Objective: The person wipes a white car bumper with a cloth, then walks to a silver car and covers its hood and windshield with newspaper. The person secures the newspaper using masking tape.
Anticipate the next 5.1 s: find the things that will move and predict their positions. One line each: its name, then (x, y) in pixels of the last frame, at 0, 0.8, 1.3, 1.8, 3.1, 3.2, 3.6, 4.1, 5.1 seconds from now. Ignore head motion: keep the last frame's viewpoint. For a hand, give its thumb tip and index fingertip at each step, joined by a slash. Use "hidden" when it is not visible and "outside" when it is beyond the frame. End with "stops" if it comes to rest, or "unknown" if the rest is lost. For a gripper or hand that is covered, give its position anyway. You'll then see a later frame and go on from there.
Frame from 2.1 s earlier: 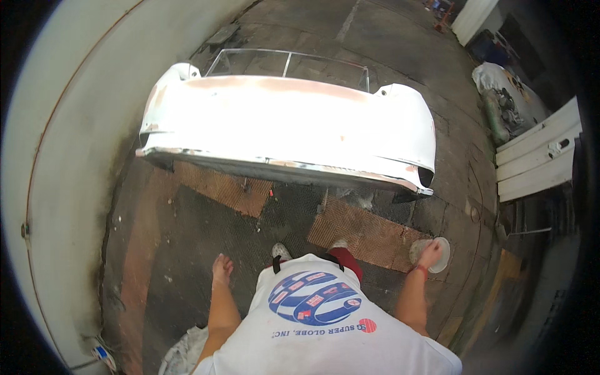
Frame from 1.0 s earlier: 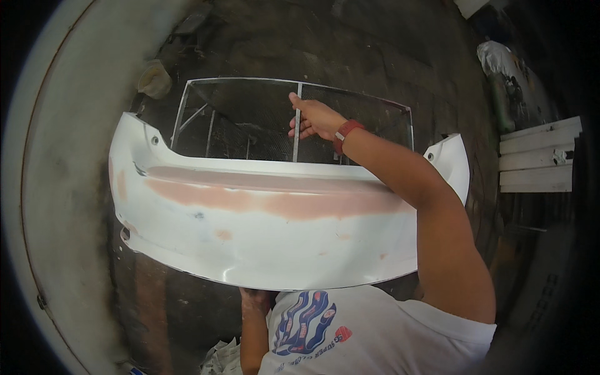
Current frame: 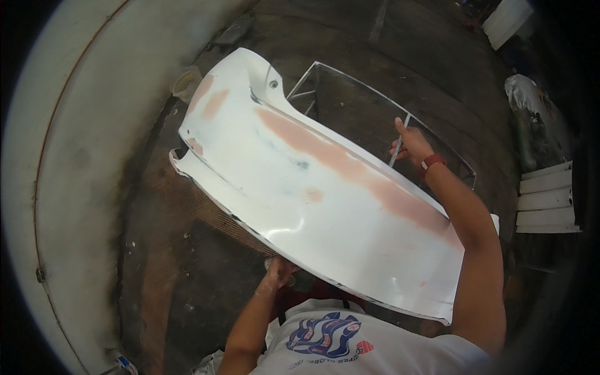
white car bumper: (323, 202) (388, 290) (388, 290) (388, 290) hidden hidden hidden hidden hidden
metal frame stand: (386, 136) (408, 111) (408, 111) hidden hidden hidden hidden hidden hidden
left hand: (285, 251)/(294, 245) (243, 272)/(243, 279) (271, 267)/(264, 270) (359, 337)/(352, 334) outside/(442, 373) outside outside outside outside
right hand: (397, 118)/(397, 133) (395, 337)/(429, 325) (303, 364)/(289, 354) outside outside outside outside outside outside

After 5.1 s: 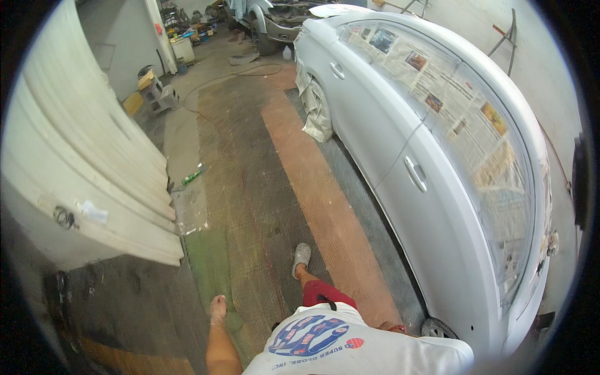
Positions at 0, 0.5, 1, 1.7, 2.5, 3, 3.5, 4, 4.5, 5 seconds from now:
left hand: (224, 298)/(224, 298) (238, 246)/(238, 253) (211, 158)/(212, 165) (232, 104)/(233, 110) (226, 60)/(225, 64) (235, 59)/(235, 64) (220, 59)/(220, 63) (202, 63)/(201, 65) (195, 53)/(196, 54) (194, 43)/(194, 46)
right hand: (377, 323)/(379, 323) (327, 152)/(333, 152) (306, 155)/(312, 159) (306, 51)/(310, 52) (338, 24)/(341, 22) (352, 30)/(356, 29) (282, 46)/(287, 47) (251, 42)/(255, 43) (215, 28)/(216, 29) (228, 40)/(230, 42)

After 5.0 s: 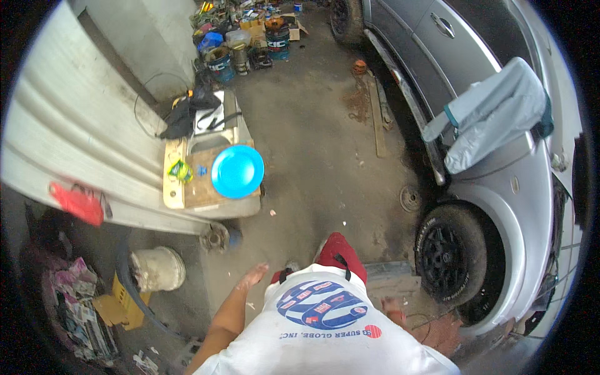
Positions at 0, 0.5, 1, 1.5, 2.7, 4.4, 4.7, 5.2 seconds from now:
left hand: (268, 268)/(266, 268) (309, 126)/(306, 129) (287, 88)/(282, 93) (291, 55)/(286, 56) (294, 9)/(294, 11) outside outside outside
right hand: (379, 302)/(381, 300) (386, 176)/(390, 179) (367, 105)/(369, 107) (369, 91)/(372, 96) outside/(327, 1) outside outside outside

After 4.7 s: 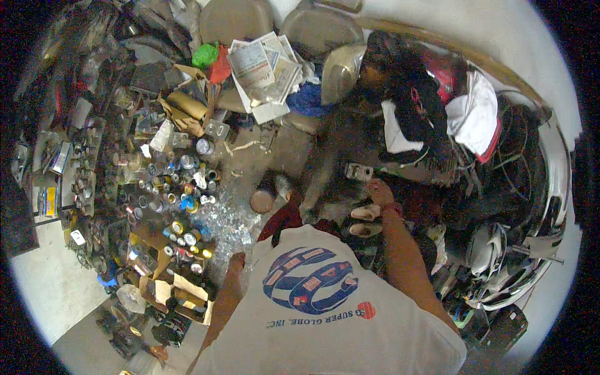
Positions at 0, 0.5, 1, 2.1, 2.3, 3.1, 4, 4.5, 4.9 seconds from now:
folded newspaper with black headline: (253, 66) (253, 66) (253, 66) (253, 66) (253, 60) (248, 74) (233, 161) (269, 229) (255, 190)
left hand: (244, 253)/(244, 253) (226, 210)/(225, 211) (255, 231)/(250, 235) (242, 192)/(235, 191) (238, 162)/(233, 166) (255, 170)/(246, 175) (235, 173)/(231, 185) (275, 241)/(276, 250) (264, 205)/(263, 213)
right hand: (368, 193)/(369, 185) (313, 136)/(314, 136) (291, 89)/(296, 85) (272, 68)/(280, 63) (274, 61)/(282, 55) (260, 76)/(263, 77) (273, 76)/(273, 79) (291, 55)/(298, 49) (275, 55)/(279, 48)

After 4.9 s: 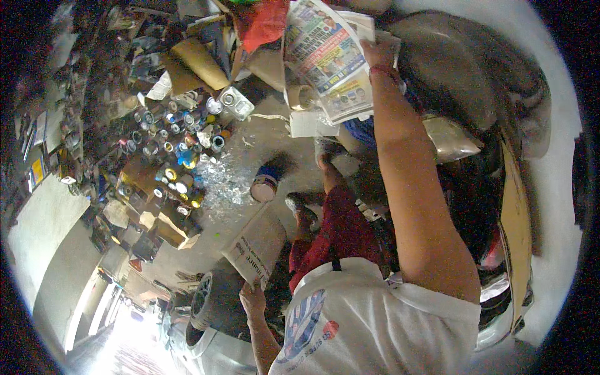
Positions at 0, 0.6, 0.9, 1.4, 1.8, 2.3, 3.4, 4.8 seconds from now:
folded newspaper with black headline: (256, 246) (245, 246) (238, 271) (238, 311) (225, 305) (184, 311) (160, 310) hidden
folded newspaper with color photos: (382, 47) (426, 61) (289, 162) (226, 241) (205, 237) (165, 275) (140, 301) (129, 305)
left hand: (258, 280)/(256, 278) (261, 273)/(261, 271) (257, 285)/(254, 281) (248, 313)/(252, 310) (224, 307)/(228, 305) (187, 314)/(189, 312) (160, 312)/(162, 310) (153, 295)/(156, 296)
right hand: (362, 41)/(374, 31) (437, 80)/(449, 72) (298, 185)/(313, 156) (217, 240)/(214, 230) (206, 238)/(205, 231) (162, 273)/(160, 271) (136, 300)/(135, 298) (125, 302)/(125, 301)

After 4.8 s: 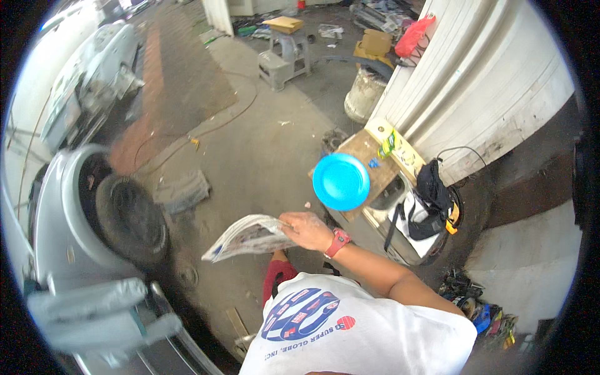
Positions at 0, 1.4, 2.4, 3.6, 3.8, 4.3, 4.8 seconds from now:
folded newspaper with black headline: hidden hidden (151, 106) (130, 88) (132, 83) (112, 91) (93, 82)
folded newspaper with color photos: (248, 237) (193, 31) (132, 29) (79, 43) stops
left hand: (260, 329)/(257, 333) (174, 135)/(174, 140) (153, 102)/(155, 106) (130, 86)/(133, 86) (133, 80)/(136, 79) (114, 85)/(117, 86) (95, 82)/(95, 86)
right hand: (283, 227)/(285, 225) (213, 38)/(215, 38) (145, 31)/(146, 31) (85, 38)/(85, 39) (85, 45)/(86, 46) (86, 48)/(88, 46) (97, 74)/(92, 80)

